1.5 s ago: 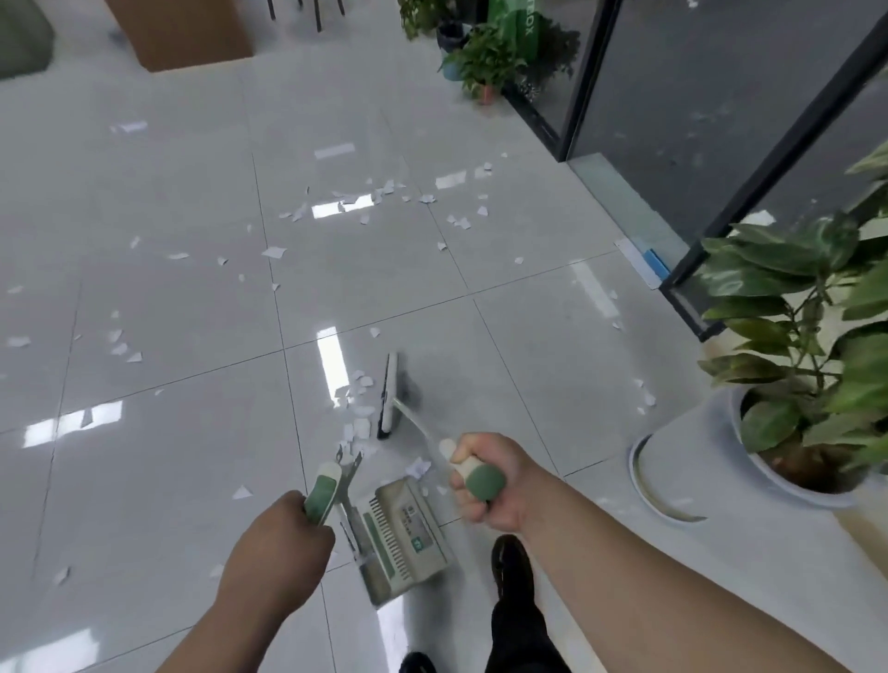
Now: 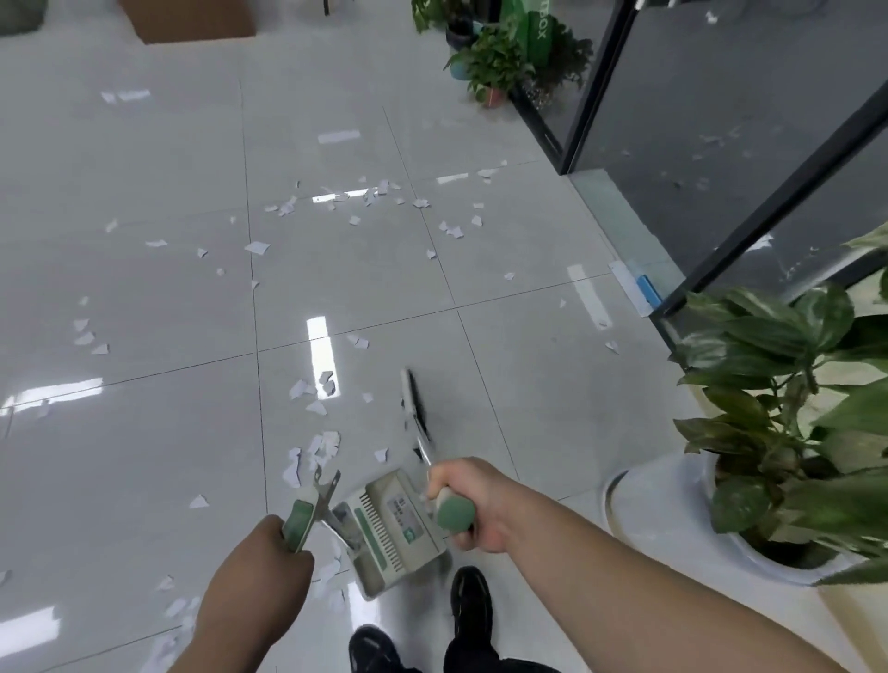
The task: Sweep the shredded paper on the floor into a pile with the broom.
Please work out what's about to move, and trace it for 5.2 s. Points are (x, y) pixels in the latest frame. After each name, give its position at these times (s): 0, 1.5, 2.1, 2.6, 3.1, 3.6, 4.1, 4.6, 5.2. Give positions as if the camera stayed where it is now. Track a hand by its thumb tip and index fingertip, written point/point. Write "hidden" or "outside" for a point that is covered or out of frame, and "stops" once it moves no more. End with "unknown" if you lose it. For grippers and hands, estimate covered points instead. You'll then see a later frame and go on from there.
green and white broom: (416, 423) (589, 206) (453, 105) (499, 101) (447, 68) (430, 26) (509, 26) (486, 40) (413, 53)
long-handled dustpan: (386, 531) (471, 231) (425, 145) (393, 112) (405, 111) (427, 85) (456, 68) (444, 90) (392, 116)
shredded white paper scraps: (347, 208) (347, 208) (347, 208) (347, 208) (347, 208) (391, 9) (340, 201) stops
left hand: (285, 559)/(283, 564) (400, 229)/(400, 231) (371, 154)/(369, 154) (358, 116)/(358, 115) (364, 110)/(361, 108) (391, 84)/(390, 83) (417, 71)/(417, 69) (401, 92)/(398, 91) (348, 123)/(348, 125)
right hand: (430, 502)/(429, 491) (550, 244)/(553, 239) (476, 148)/(476, 140) (496, 131)/(499, 128) (437, 106)/(436, 105) (458, 50)/(455, 53) (514, 45)/(515, 41) (493, 69)/(492, 61) (462, 64)/(460, 62)

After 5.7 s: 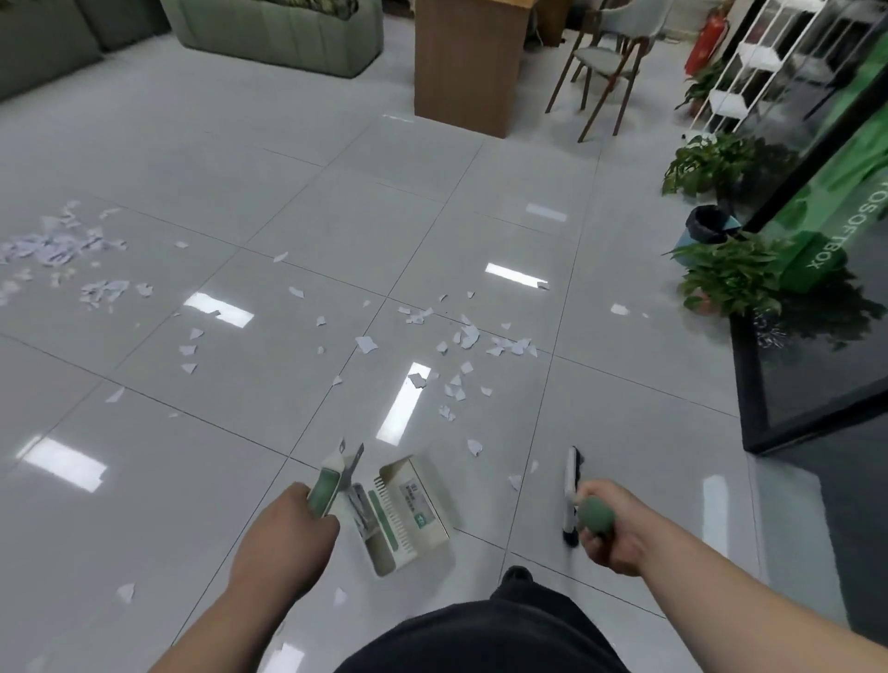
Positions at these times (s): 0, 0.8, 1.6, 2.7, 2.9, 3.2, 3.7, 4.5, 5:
green and white broom: (572, 493) (561, 363) (615, 268) (497, 247) (484, 240) (516, 207) (610, 168) (489, 200) (450, 192)
long-handled dustpan: (395, 516) (466, 460) (601, 325) (471, 298) (469, 295) (493, 256) (560, 201) (517, 239) (484, 267)
shredded white paper scraps: (466, 340) (466, 340) (487, 330) (449, 344) (447, 345) (456, 332) (456, 332) (459, 332) (421, 405)
left hand: (315, 521)/(311, 523) (405, 440)/(402, 442) (533, 330)/(533, 330) (435, 311)/(435, 311) (437, 301)/(437, 300) (463, 255)/(464, 256) (516, 205)/(517, 205) (502, 262)/(507, 260) (481, 301)/(485, 301)
right hand: (574, 514)/(580, 513) (597, 408)/(604, 407) (617, 324)/(605, 328) (535, 287)/(532, 285) (536, 261)/(530, 261) (576, 226)/(571, 225) (632, 195)/(630, 191) (534, 220)/(527, 220) (484, 212)/(482, 205)

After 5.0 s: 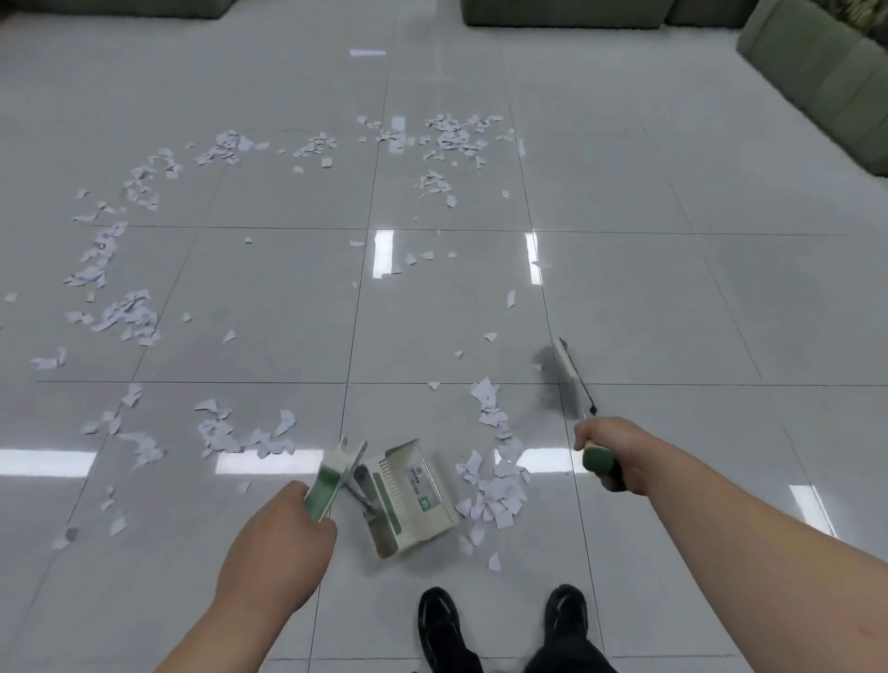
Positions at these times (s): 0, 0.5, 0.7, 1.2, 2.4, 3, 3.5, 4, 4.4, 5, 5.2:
green and white broom: (576, 383) (512, 355) (581, 327) (804, 302) (603, 151) (546, 96) (572, 43) (534, 68) (520, 102) (588, 76) (608, 95)
long-handled dustpan: (402, 500) (441, 494) (491, 452) (682, 317) (565, 179) (539, 152) (570, 106) (572, 117) (580, 128) (628, 130) (647, 134)
shredded white paper scraps: (494, 486) (494, 486) (494, 486) (494, 486) (494, 486) (494, 486) (494, 486) (494, 486) (518, 96) (550, 126) (550, 126)
left hand: (311, 519)/(305, 527) (350, 491)/(346, 496) (416, 437)/(415, 442) (608, 307)/(612, 307) (518, 188)/(518, 190) (508, 158)/(509, 161) (544, 115)/(547, 116) (568, 130)/(571, 137) (588, 143)/(595, 142) (639, 155)/(647, 157) (660, 162)/(664, 166)
right hand: (583, 451)/(592, 443) (550, 424)/(550, 412) (635, 407)/(635, 399) (838, 356)/(840, 352) (635, 196)/(635, 189) (612, 111)/(613, 103) (607, 75)/(601, 72) (561, 98)/(560, 103) (563, 107)/(564, 118) (626, 91)/(623, 92) (635, 110)/(635, 107)

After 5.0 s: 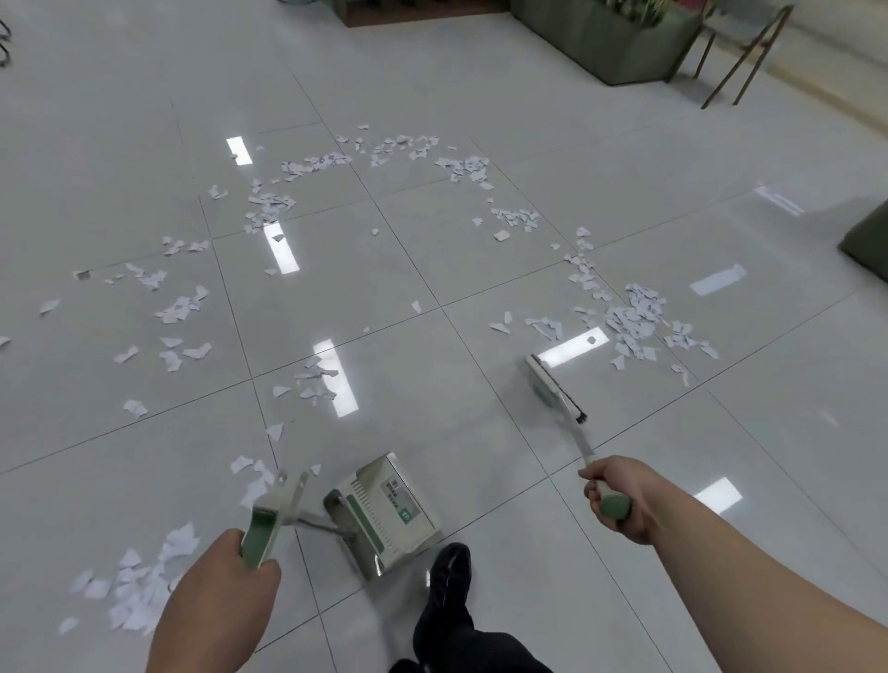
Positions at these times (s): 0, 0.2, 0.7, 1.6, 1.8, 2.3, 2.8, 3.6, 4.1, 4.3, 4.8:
green and white broom: (563, 405) (560, 456) (366, 475) (847, 316) (881, 296) (839, 295) (722, 264) (656, 251) (513, 243) (480, 240) (605, 210)
long-handled dustpan: (382, 516) (392, 559) (377, 605) (725, 374) (758, 352) (735, 332) (692, 316) (589, 293) (529, 307) (524, 312) (578, 276)
shredded white paper scraps: (316, 377) (316, 377) (310, 401) (699, 298) (699, 298) (721, 285) (654, 275) (576, 247) (504, 234) (471, 235) (478, 229)
left hand: (264, 559)/(255, 576) (251, 609)/(244, 623) (281, 630)/(274, 646) (648, 361)/(641, 364) (676, 332)/(674, 336) (674, 324)/(670, 326) (630, 307)/(623, 310) (530, 300)/(527, 301) (480, 324)/(475, 326) (471, 325)/(466, 328) (534, 278)/(534, 280)
right hand: (585, 484)/(586, 480) (566, 521)/(571, 517) (453, 536)/(460, 546) (873, 386)/(865, 384) outside (828, 337)/(828, 337) (743, 302)/(741, 310) (654, 287)/(656, 286) (512, 281)/(513, 288) (495, 264)/(496, 272) (652, 251)/(651, 258)

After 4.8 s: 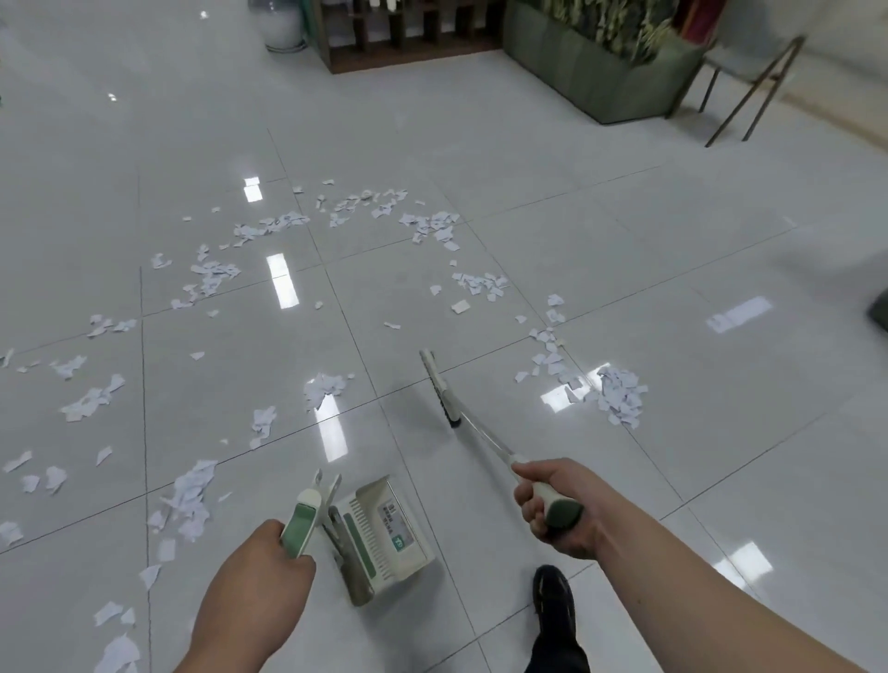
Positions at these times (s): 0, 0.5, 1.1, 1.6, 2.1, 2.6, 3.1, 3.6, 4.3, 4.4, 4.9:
green and white broom: (454, 402) (728, 356) (678, 344) (467, 304) (463, 278) (620, 363) (685, 407) (553, 501) (185, 572) (182, 578) (304, 511)
long-handled dustpan: (377, 538) (590, 434) (591, 398) (471, 369) (405, 352) (439, 376) (506, 450) (412, 620) outside outside outside
shredded white paper scraps: (190, 497) (190, 497) (635, 341) (426, 342) (332, 385) stops
left hand: (290, 561)/(284, 568) (492, 441)/(493, 446) (514, 409)/(512, 414) (390, 382)/(385, 387) (347, 365)/(343, 367) (365, 383)/(364, 385) (395, 487)/(394, 492) outside outside outside outside
right hand: (511, 478)/(515, 481) (747, 418)/(744, 417) (670, 390)/(672, 391) (468, 341)/(466, 347) (507, 320)/(510, 323) (618, 424)/(617, 424) (703, 505)/(700, 508) (523, 609)/(514, 612) (272, 568)/(281, 575) (277, 588)/(283, 592) (344, 537)/(352, 537)

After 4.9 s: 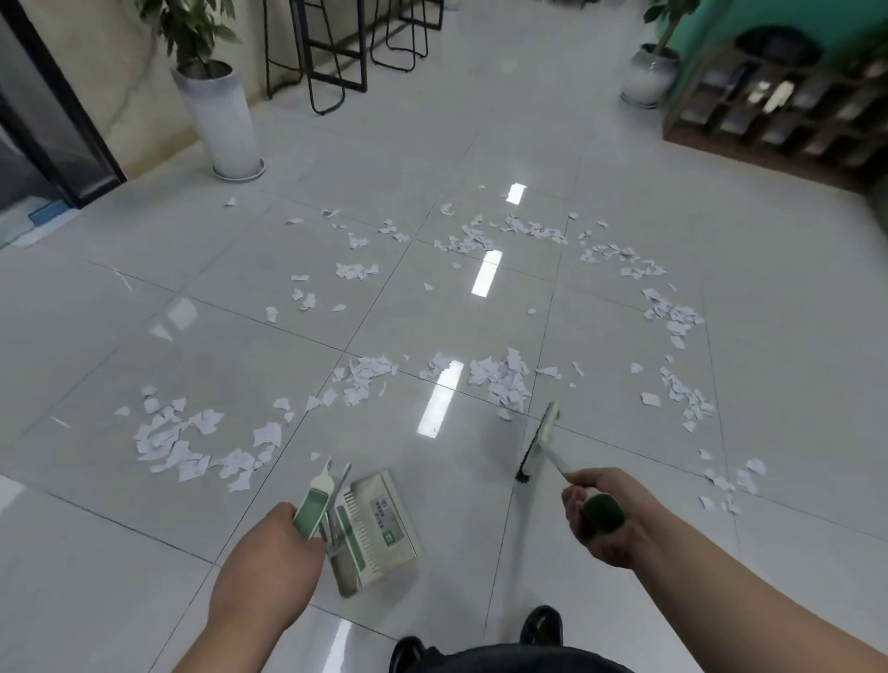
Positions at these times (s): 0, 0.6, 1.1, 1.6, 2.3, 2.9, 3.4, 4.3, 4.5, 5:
green and white broom: (542, 445) (833, 438) outside (832, 384) (715, 300) (747, 366) (604, 276) (840, 295) (866, 312) (797, 270)
long-handled dustpan: (368, 531) (657, 441) (818, 442) (760, 403) (645, 333) (652, 346) (598, 333) (732, 298) (764, 301) (754, 294)
shredded white paper scraps: (502, 379) (502, 379) (502, 379) (502, 379) (502, 379) (502, 379) (586, 268) (423, 335) stops
left hand: (302, 538)/(298, 547) (598, 410)/(599, 412) (733, 387)/(730, 387) (694, 367)/(691, 368) (607, 320)/(609, 319) (590, 313)/(590, 313) (546, 310)/(544, 309) (676, 272)/(677, 272) (700, 270)/(699, 269) (711, 267)/(712, 267)
right hand: (559, 486)/(564, 491) (830, 506)/(826, 506) outside (817, 431)/(808, 432) (740, 346)/(737, 348) (720, 394)/(717, 397) (609, 302)/(610, 304) (834, 338)/(829, 339) (854, 348)/(846, 351) (798, 314)/(793, 312)

